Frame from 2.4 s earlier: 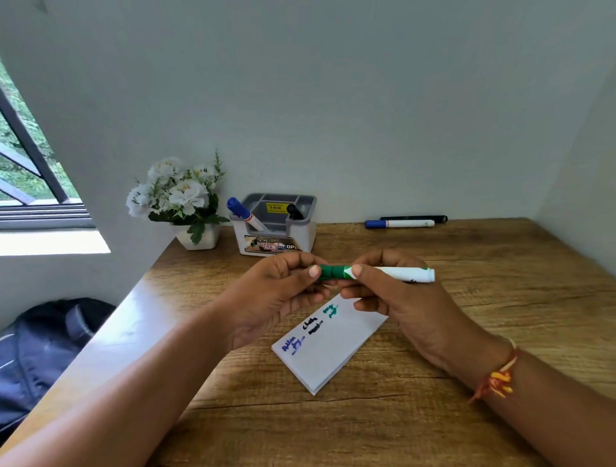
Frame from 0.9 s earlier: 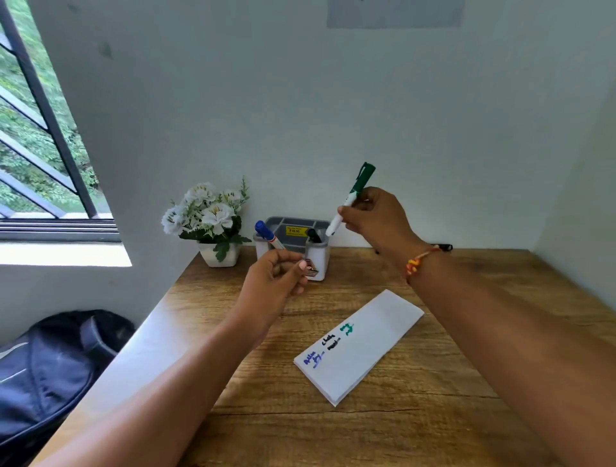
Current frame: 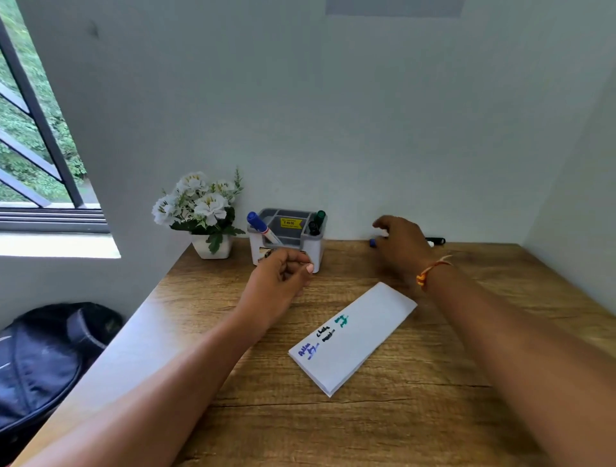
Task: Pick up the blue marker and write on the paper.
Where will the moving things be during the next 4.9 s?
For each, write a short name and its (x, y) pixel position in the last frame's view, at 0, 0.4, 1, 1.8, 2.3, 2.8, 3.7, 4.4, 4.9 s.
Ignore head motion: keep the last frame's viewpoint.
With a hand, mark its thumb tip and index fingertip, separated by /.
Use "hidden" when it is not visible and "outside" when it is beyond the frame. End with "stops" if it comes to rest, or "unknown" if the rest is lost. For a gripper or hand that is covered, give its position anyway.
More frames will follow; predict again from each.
blue and white marker: (375, 243) (400, 247) (383, 263) (403, 314) (426, 257) (390, 322) (387, 296) stops
blue marker cap: (372, 243) (380, 248) (365, 254) (336, 272) (317, 277) (311, 306) stops
left hand: (311, 267)/(309, 262) (315, 274)/(315, 266) (331, 280)/(330, 270) (327, 270)/(328, 269) (311, 259)/(325, 271) (335, 320)/(342, 314) stops
right hand: (378, 239)/(375, 224) (388, 251)/(387, 239) (370, 261)/(366, 266) (382, 290)/(369, 270) (392, 267)/(382, 269) (360, 326)/(359, 311) (356, 314)/(356, 312) stops

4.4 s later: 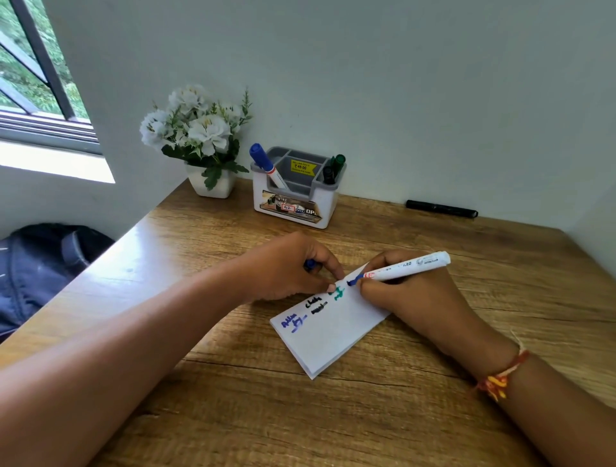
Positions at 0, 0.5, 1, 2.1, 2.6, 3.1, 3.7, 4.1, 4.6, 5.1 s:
blue and white marker: (402, 269) (402, 268) (405, 266) (417, 258) (411, 271) (409, 272) (414, 266) (438, 247) (437, 252) (412, 258)
blue marker cap: (311, 264) (310, 264) (310, 264) (310, 264) (310, 264) (311, 264) (310, 265) (310, 247) (331, 226) (342, 237)
left hand: (335, 285)/(347, 276) (335, 285)/(349, 276) (336, 285)/(349, 277) (338, 286)/(349, 276) (336, 285)/(349, 276) (335, 284)/(348, 276) (337, 285)/(349, 276) (334, 272)/(346, 249) (324, 207)/(350, 230) (339, 216)/(361, 245)
right hand: (364, 284)/(361, 281) (364, 281)/(363, 279) (366, 279)/(366, 276) (374, 268)/(375, 273) (367, 284)/(369, 283) (366, 285)/(367, 283) (375, 279)/(375, 281) (394, 245)/(391, 239) (400, 244)/(388, 236) (381, 254)/(371, 236)

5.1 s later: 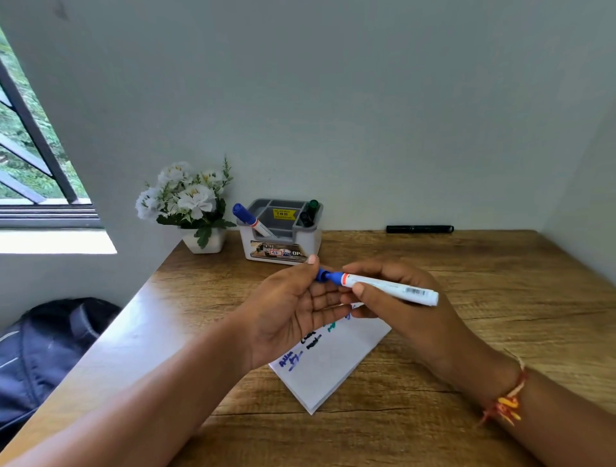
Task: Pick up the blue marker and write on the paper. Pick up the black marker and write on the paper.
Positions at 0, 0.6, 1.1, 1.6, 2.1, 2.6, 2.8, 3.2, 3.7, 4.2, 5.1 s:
blue and white marker: (380, 287) (387, 274) (361, 268) (346, 255) (330, 178) (317, 205) stops
black marker: (420, 229) (420, 229) (420, 229) (420, 229) (420, 229) (420, 229) (418, 229) (411, 236) (378, 240) (375, 302) (412, 289)
blue marker cap: (321, 275) (338, 268) (324, 261) (343, 215) (342, 164) (321, 201) stops
black marker cap: hidden hidden hidden hidden hidden hidden hidden hidden (359, 230) (347, 292) (313, 274)
left hand: (317, 257)/(343, 278) (326, 264)/(346, 266) (314, 261)/(324, 249) (306, 249)/(302, 233) (306, 257)/(296, 246) (312, 262)/(301, 249) (315, 267)/(304, 251) (316, 270)/(307, 254) (323, 274)/(319, 265) (348, 297)/(351, 283) (318, 279)/(320, 263)
right hand: (357, 286)/(345, 271) (371, 275)/(362, 270) (378, 262)/(359, 263) (341, 243)/(339, 242) (326, 180)/(331, 178) (361, 224)/(355, 207) (399, 242)/(400, 223) (407, 237)/(405, 229) (363, 245)/(355, 233) (353, 301)/(344, 301) (398, 258)/(380, 258)

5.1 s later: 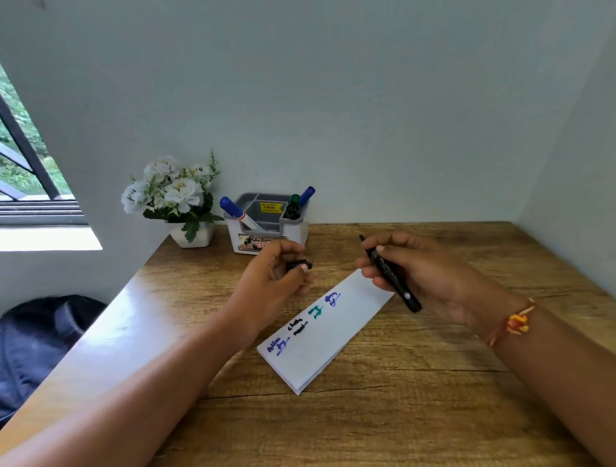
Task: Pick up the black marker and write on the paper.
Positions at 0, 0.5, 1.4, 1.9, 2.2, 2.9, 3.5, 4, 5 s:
black marker: (392, 275) (374, 298) (367, 277) (363, 274) (360, 276) (359, 275) (361, 275) (361, 272) (368, 267)
black marker cap: (299, 264) (294, 278) (292, 295) stops
left hand: (304, 269)/(306, 253) (306, 275)/(312, 277) (319, 316)/(326, 289) stops
right hand: (379, 248)/(363, 247) (347, 309)/(347, 294) (344, 289)/(343, 283) (345, 285)/(345, 286) (345, 290)/(342, 290) (345, 286)/(344, 287) (347, 287)/(346, 287) (347, 282)/(347, 281) (351, 280)/(354, 283)

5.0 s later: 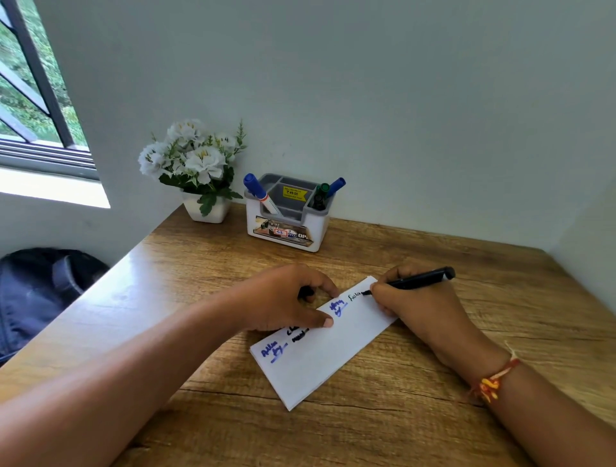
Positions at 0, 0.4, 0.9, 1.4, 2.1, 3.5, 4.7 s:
black marker: (412, 281) (417, 278) (407, 291) (410, 289) (413, 286) (411, 287) (421, 267)
black marker cap: (306, 292) (306, 293) (306, 293) (306, 293) (306, 292) (307, 292) (327, 271)
left hand: (332, 318)/(345, 291) (333, 319)/(345, 290) (333, 318)/(345, 291) (333, 317)/(346, 290) (332, 318)/(344, 289) (333, 319)/(346, 292) (334, 299)/(333, 260)
right hand: (372, 286)/(374, 290) (378, 281)/(376, 285) (368, 299)/(366, 299) (369, 295)/(367, 297) (373, 296)/(373, 300) (370, 294)/(369, 300) (396, 252)/(385, 255)

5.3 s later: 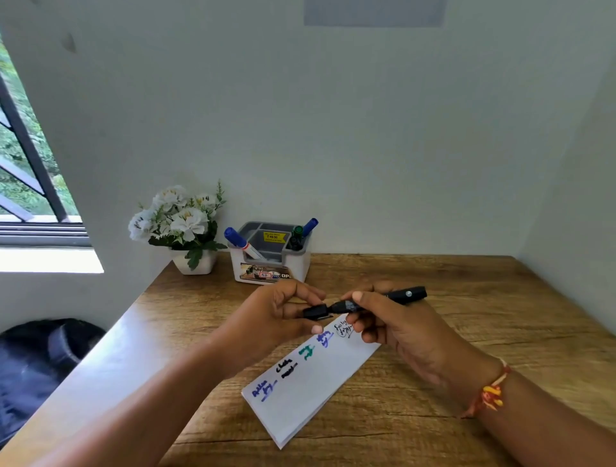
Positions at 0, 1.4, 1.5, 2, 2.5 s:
black marker: (373, 301) (337, 283) (335, 285) (336, 229) (317, 194)
black marker cap: (316, 312) (305, 285) (304, 277) (347, 198) (329, 172)
left hand: (319, 334)/(320, 308) (308, 301)/(311, 279) (302, 291)/(305, 267) (284, 271)/(274, 246) (285, 281)/(263, 247)
right hand: (355, 293)/(344, 300) (370, 274)/(352, 270) (357, 290)/(349, 280) (331, 224)/(344, 202) (317, 187)/(333, 156)

